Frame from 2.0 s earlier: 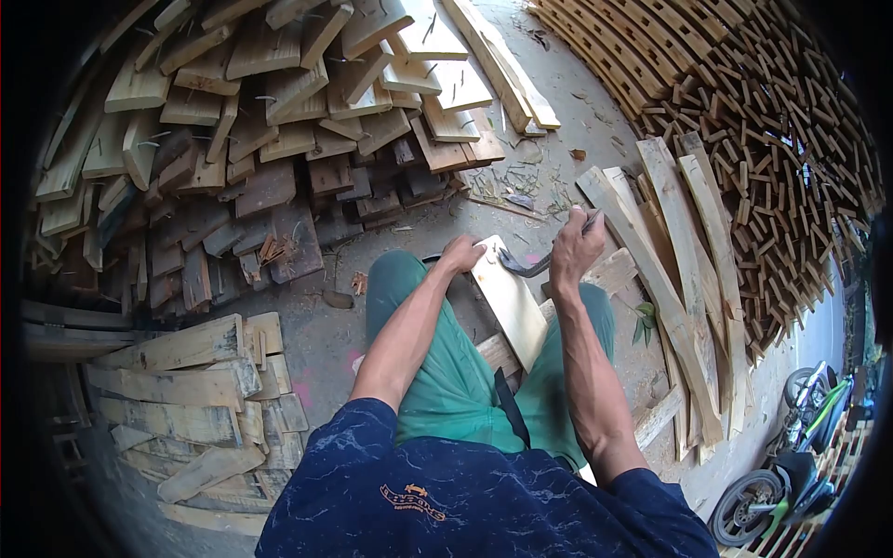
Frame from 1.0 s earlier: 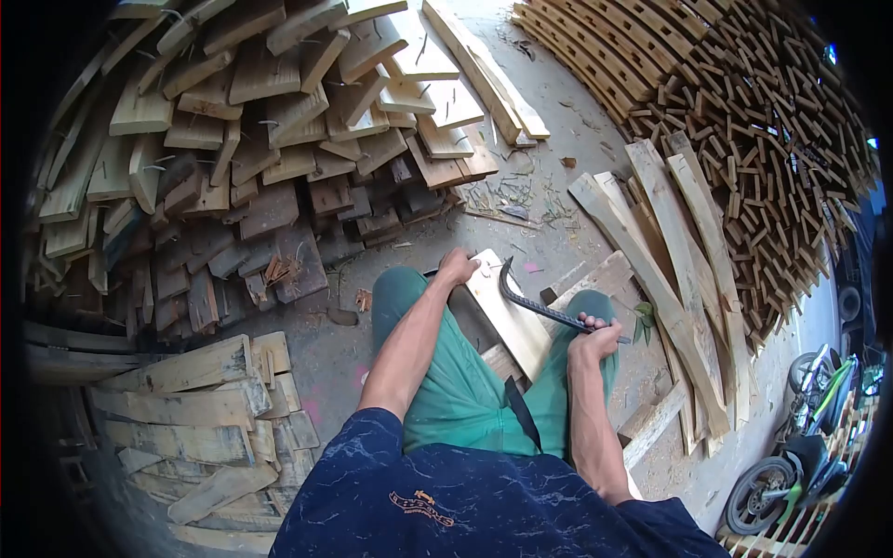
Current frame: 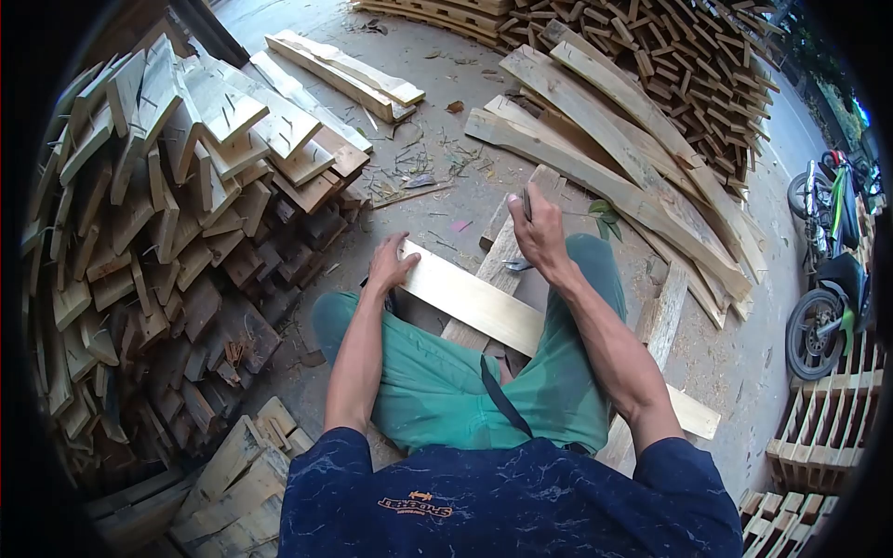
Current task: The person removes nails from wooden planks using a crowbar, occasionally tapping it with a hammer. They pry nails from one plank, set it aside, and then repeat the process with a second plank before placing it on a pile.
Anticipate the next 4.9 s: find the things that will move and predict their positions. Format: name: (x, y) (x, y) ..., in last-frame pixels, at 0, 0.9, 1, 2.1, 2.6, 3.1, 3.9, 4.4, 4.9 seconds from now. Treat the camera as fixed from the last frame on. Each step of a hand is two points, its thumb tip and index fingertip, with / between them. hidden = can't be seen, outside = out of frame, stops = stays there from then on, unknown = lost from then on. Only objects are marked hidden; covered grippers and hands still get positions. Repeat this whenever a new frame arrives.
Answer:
dark metal crowbar: (527, 234) (698, 358) (662, 419) (609, 435) stops
pale flat wooden plank: (513, 324) (599, 362) (594, 354) (585, 252) (580, 196) (547, 152) (324, 82) stops
notched wooden plank with nails: (614, 188) (614, 188) (614, 188) (614, 188) (614, 188) (614, 188) (614, 188) (614, 188) (629, 212)
left hand: (417, 258)/(405, 233) (479, 335)/(501, 287) (484, 314)/(504, 279) (583, 245)/(584, 258) (574, 172)/(577, 185) (489, 94)/(507, 99) (432, 207)/(417, 211) (566, 178)/(554, 154) (614, 207)/(633, 176)
right hand: (514, 198)/(525, 206) (757, 337)/(745, 351) (709, 382)/(700, 395) (690, 453)/(687, 467) (708, 418)/(697, 419) (716, 370)/(702, 366) (589, 248)/(580, 253) (661, 337)/(676, 339) (664, 332)/(679, 334)

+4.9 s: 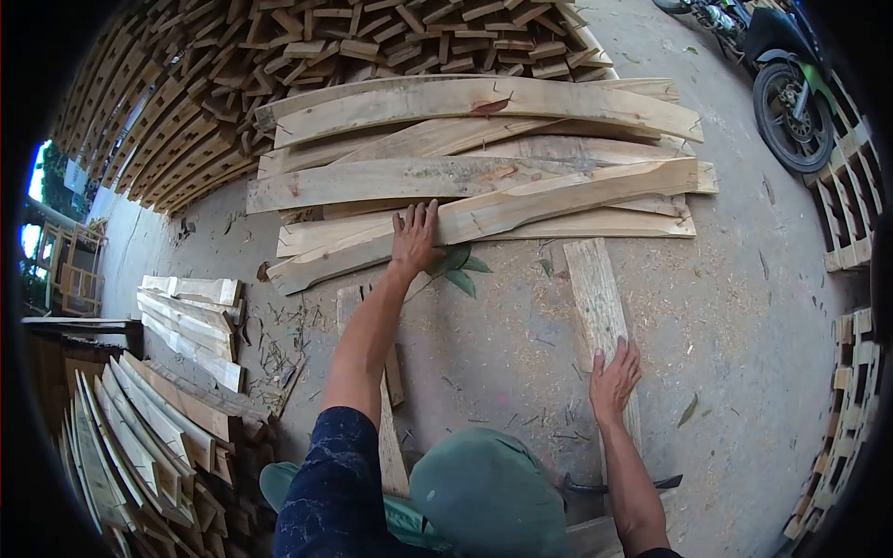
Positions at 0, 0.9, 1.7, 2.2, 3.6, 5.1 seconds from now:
dark metal crowbar: (611, 488) (620, 489) (581, 420) (542, 409) (554, 449) (689, 404)
notched wooden plank with nails: (486, 213) (560, 378) (497, 399) (497, 400) (469, 402) hidden
left hand: (442, 254)/(432, 201) (457, 415)/(466, 359) (467, 417)/(456, 369) (463, 418)/(456, 370) (461, 411)/(452, 365) unknown
right hand: (602, 354)/(625, 338) (676, 473)/(678, 473) (583, 474)/(584, 469) (535, 450)/(547, 454) (565, 512)/(562, 500) (686, 425)/(685, 428)

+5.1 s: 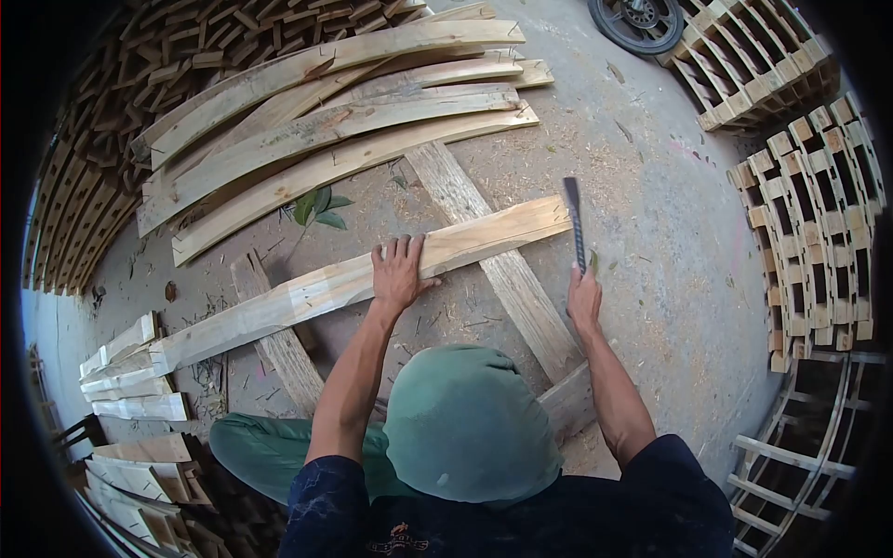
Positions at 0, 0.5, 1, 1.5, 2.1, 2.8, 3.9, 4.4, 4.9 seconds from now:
dark metal crowbar: (579, 248) (575, 237) (632, 224) (627, 241) (588, 240) (605, 256) (581, 320) (595, 303) (607, 288)
notched wooden plank with nails: hidden (353, 276) (357, 273) (357, 271) (350, 270) (336, 275) (184, 79) (226, 197) (368, 294)
right hand: (581, 263)/(585, 271) (578, 237)/(584, 249) (605, 243)/(608, 254) (613, 256)/(605, 264) (585, 240)/(593, 251) (603, 279)/(599, 290) (580, 339)/(571, 360) (591, 327)/(580, 346) (604, 306)/(595, 323)

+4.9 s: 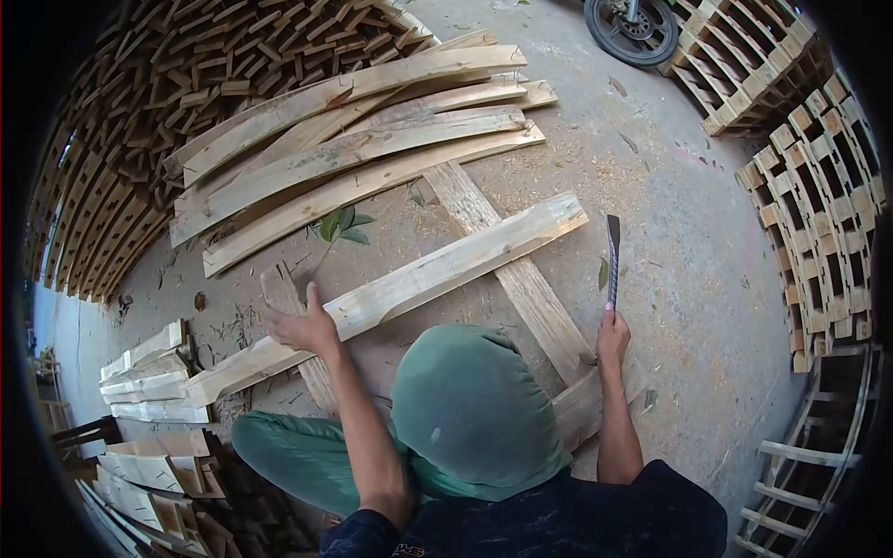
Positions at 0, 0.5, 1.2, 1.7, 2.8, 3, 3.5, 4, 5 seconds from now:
dark metal crowbar: (613, 286) (613, 231) (580, 238) (575, 246) (605, 238) (633, 248) (645, 260) (622, 258) (594, 255)
notched wooden plank with nails: (388, 296) (382, 296) (384, 294) (378, 294) (378, 290) (380, 284) (376, 279) (395, 306) (393, 309)
left hand: (312, 288)/(259, 307) (431, 297)/(425, 249) (432, 296)/(425, 248) (427, 294)/(424, 246) (432, 296)/(414, 247) (416, 294)/(400, 264) (384, 284)/(382, 266) (414, 301)/(388, 302) (415, 298)/(388, 301)
right hand: (610, 304)/(603, 321) (596, 247)/(595, 259) (575, 255)/(581, 265) (576, 258)/(583, 268) (597, 255)/(596, 266) (617, 254)/(611, 269) (641, 242)/(628, 264) (613, 241)/(605, 268) (579, 243)/(582, 258)

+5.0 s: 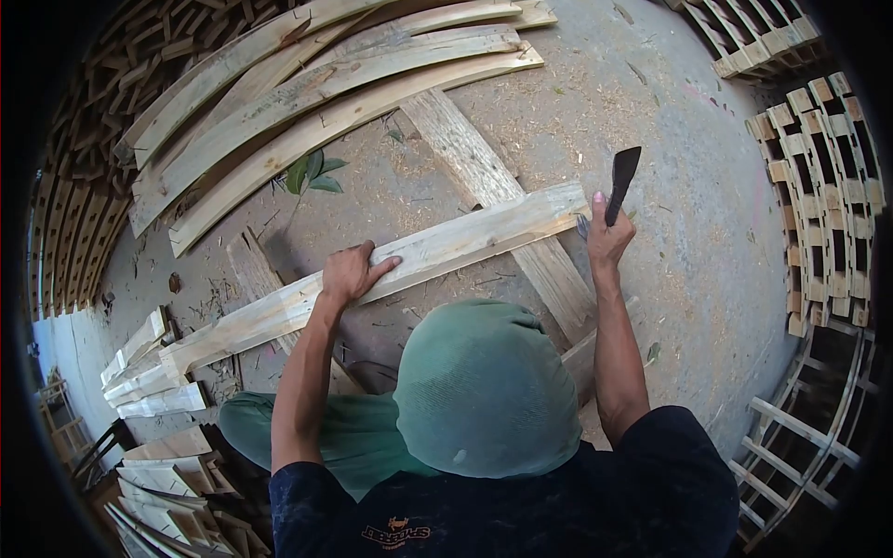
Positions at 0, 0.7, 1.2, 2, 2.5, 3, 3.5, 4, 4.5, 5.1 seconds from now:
dark metal crowbar: (613, 209) (643, 176) (611, 214) (653, 229) (634, 209) (623, 207) (608, 208) (496, 242) (589, 234) (633, 208)
notched wooden plank with nails: (374, 273) (360, 270) (353, 268) (384, 315) (379, 311) (379, 313) (380, 311) (377, 314) (378, 315) (386, 308)
left hand: (398, 260)/(367, 262) (392, 250)/(363, 251) (389, 243)/(360, 247) (415, 317)/(409, 271) (422, 322)/(404, 265) (425, 327)/(401, 266) (424, 325)/(401, 266) (424, 325)/(400, 266) (424, 326)/(399, 266) (421, 313)/(401, 261)
right hand: (596, 194)/(597, 210) (635, 174)/(628, 194) (599, 216)/(611, 220) (675, 196)/(658, 222) (650, 173)/(635, 199) (651, 160)/(637, 190) (638, 156)/(624, 193) (447, 227)/(475, 243) (595, 178)/(596, 223) (662, 168)/(642, 199)

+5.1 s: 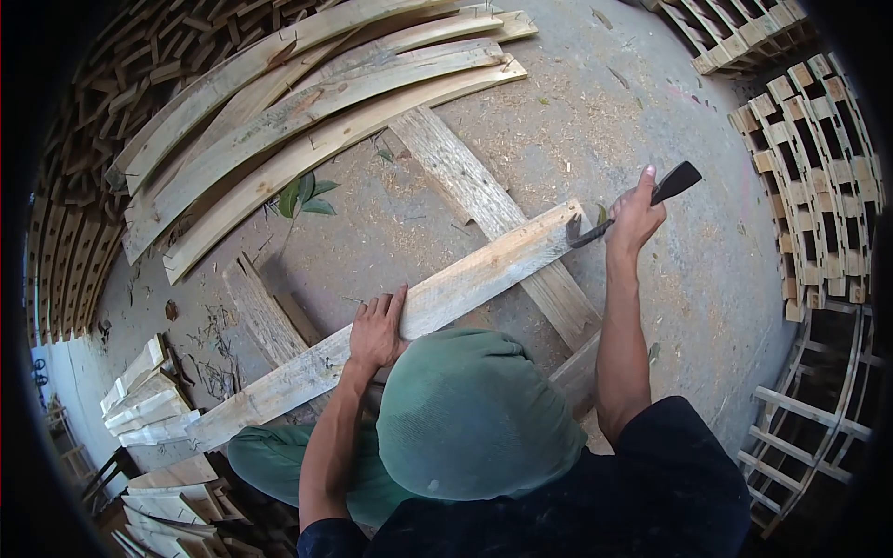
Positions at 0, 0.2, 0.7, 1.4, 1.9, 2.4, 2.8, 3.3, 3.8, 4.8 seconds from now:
dark metal crowbar: (625, 212) (543, 224) (583, 237) (573, 224) (624, 200) (514, 238) (490, 235) (508, 262) (411, 323) (430, 275)
notched wooden plank with nails: (386, 328) (395, 321) (384, 330) (384, 330) (381, 325) (373, 331) (359, 344) (325, 367) (354, 336) (342, 336)
left hand: (421, 330)/(398, 280) (417, 320)/(398, 280) (405, 317)/(397, 283) (409, 320)/(397, 286) (412, 321)/(397, 283) (404, 323)/(398, 287) (418, 345)/(391, 290) (327, 404)/(287, 347) (368, 362)/(337, 321) (379, 352)/(344, 308)
right hand: (651, 171)/(633, 203) (528, 189)/(537, 215) (571, 204)/(566, 230) (549, 181)/(562, 216) (651, 153)/(640, 183) (468, 211)/(491, 230) (462, 199)/(485, 229) (509, 214)/(514, 222) (421, 283)/(424, 264) (485, 190)/(469, 230)

